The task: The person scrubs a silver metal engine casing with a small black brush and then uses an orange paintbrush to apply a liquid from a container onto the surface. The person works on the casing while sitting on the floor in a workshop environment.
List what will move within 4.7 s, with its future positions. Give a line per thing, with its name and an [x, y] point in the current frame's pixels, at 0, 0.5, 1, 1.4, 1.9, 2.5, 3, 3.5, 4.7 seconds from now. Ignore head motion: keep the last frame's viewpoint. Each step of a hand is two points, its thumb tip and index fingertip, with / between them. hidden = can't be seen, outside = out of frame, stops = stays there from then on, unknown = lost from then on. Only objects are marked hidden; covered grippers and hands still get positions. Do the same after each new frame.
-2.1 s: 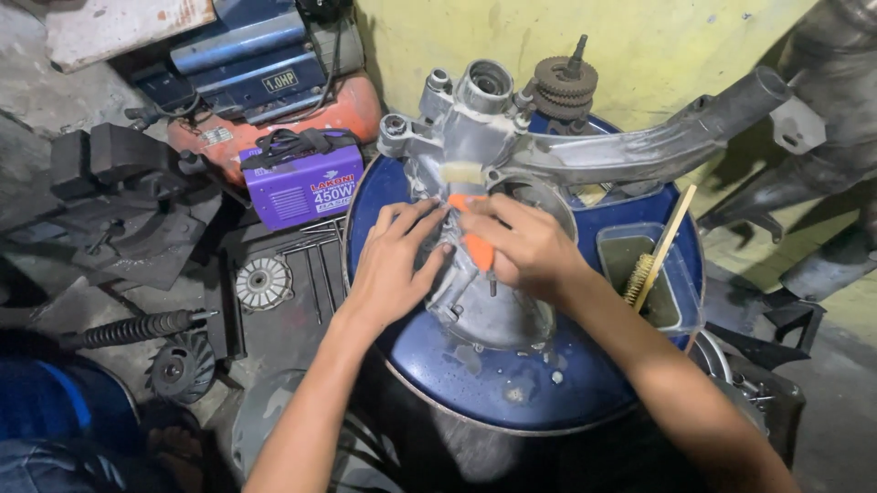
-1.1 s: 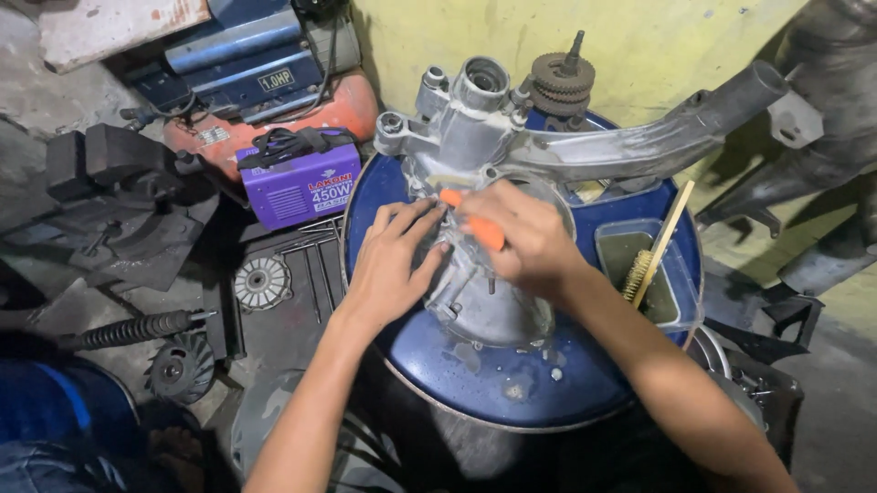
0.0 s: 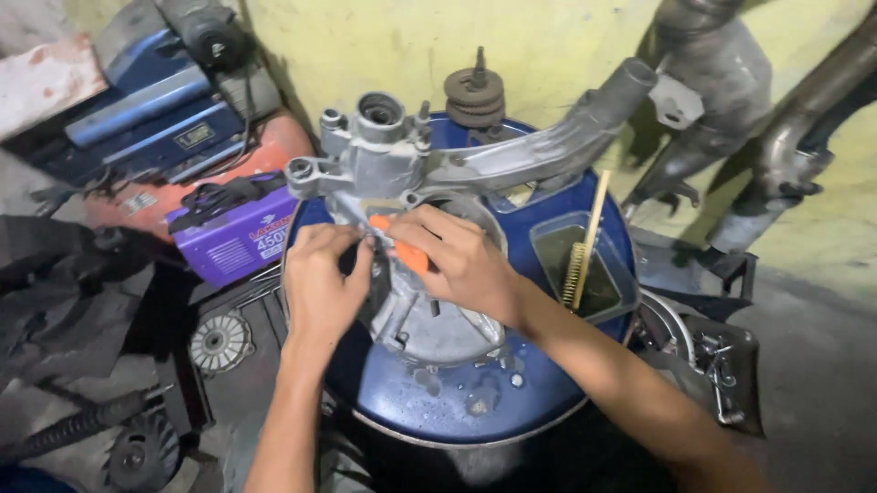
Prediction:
orange-handled paintbrush: [393, 234] [411, 207] [387, 232] [403, 216] [405, 222] [418, 212] [400, 227] [396, 237] [403, 226]
left hand: [370, 242]/[365, 241] [372, 248]/[366, 237] [378, 266]/[369, 244] [386, 270]/[369, 227] [388, 271]/[371, 227] stops
right hand: [387, 242]/[377, 235] [404, 220]/[396, 209] [390, 234]/[378, 235] [402, 221]/[397, 220] [405, 233]/[399, 226] [416, 220]/[409, 212] [400, 245]/[390, 237] [404, 243]/[387, 239] [403, 232]/[396, 224]

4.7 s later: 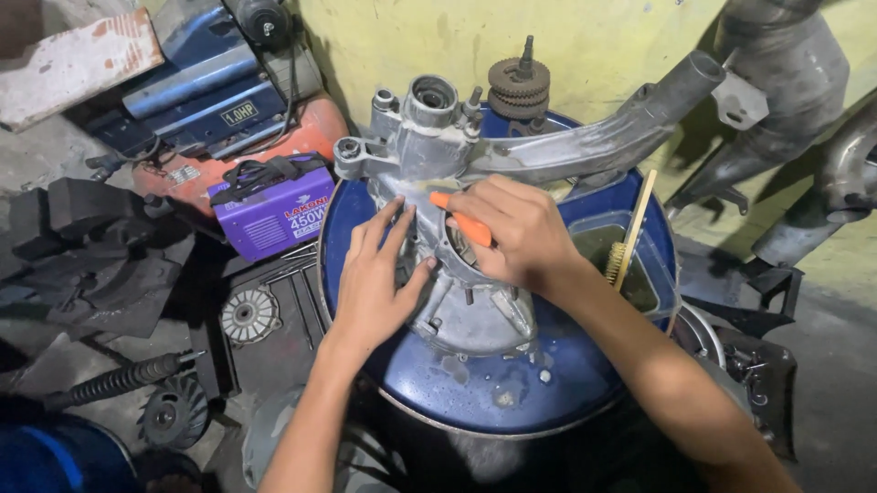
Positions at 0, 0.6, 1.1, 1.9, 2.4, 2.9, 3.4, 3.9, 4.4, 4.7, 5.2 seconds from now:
orange-handled paintbrush: [454, 211] [450, 222] [467, 212] [562, 232] [584, 253] [584, 220] [628, 274] [626, 266] [639, 256] [639, 271] [651, 266]
silver metal engine casing: [452, 216] [453, 215] [459, 216] [490, 201] [495, 196] [472, 206] [470, 208] [466, 203] [468, 209] [498, 211] [502, 211]
left hand: [432, 262]/[414, 208] [432, 262]/[414, 208] [433, 267]/[415, 214] [412, 219]/[419, 220] [428, 215]/[434, 224] [404, 207]/[402, 221] [412, 197]/[372, 178] [430, 187]/[368, 160] [440, 207]/[369, 176] [466, 219]/[400, 188] [465, 216]/[400, 186]
right hand: [453, 216]/[446, 208] [449, 236]/[436, 223] [466, 225]/[459, 216] [555, 243]/[563, 227] [573, 265]/[584, 245] [578, 221]/[577, 212] [618, 277]/[629, 267] [614, 267]/[624, 259] [629, 250]/[638, 244] [629, 268]/[641, 260] [641, 263]/[649, 257]

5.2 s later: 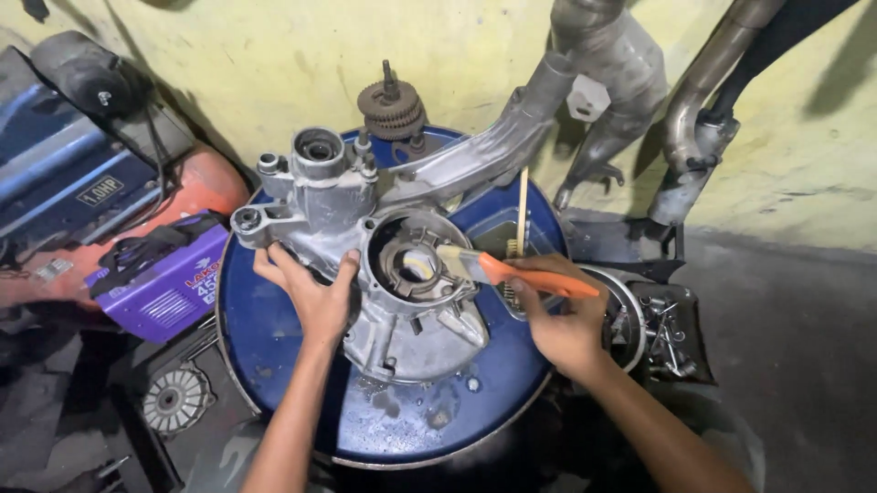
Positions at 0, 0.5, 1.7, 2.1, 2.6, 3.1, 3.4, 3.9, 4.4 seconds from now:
orange-handled paintbrush: [517, 274] [391, 261] [345, 287] [358, 266] [387, 249] [366, 271] [379, 255] [366, 248] [348, 291]
left hand: [355, 256]/[282, 241] [316, 241]/[260, 230] [251, 238]/[239, 224] [251, 239]/[243, 227] [259, 240]/[242, 225] [266, 241]/[244, 225] [271, 244]/[243, 227] [292, 247]/[240, 226] [286, 246]/[237, 226]
right hand: [509, 273]/[514, 266] [389, 270]/[385, 258] [353, 306]/[344, 293] [355, 280]/[355, 279] [386, 261]/[379, 251] [365, 278]/[360, 277] [377, 268]/[371, 259] [364, 270]/[359, 252] [349, 308]/[345, 295]

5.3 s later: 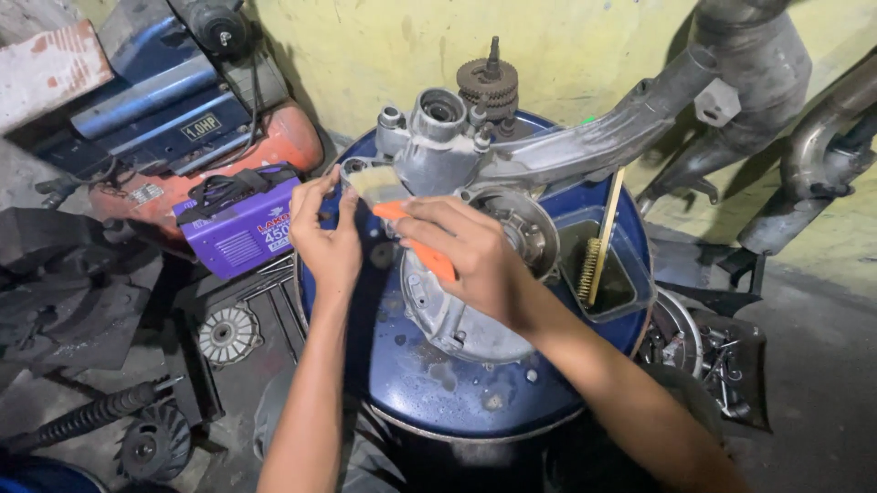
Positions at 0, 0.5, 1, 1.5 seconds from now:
orange-handled paintbrush: [400, 220] [429, 239] [448, 236] [508, 180]
left hand: [352, 192]/[340, 171] [373, 192]/[339, 170] stops
right hand: [399, 242]/[393, 230] [439, 251]/[424, 245] [453, 245]/[441, 245] [510, 188]/[512, 175]

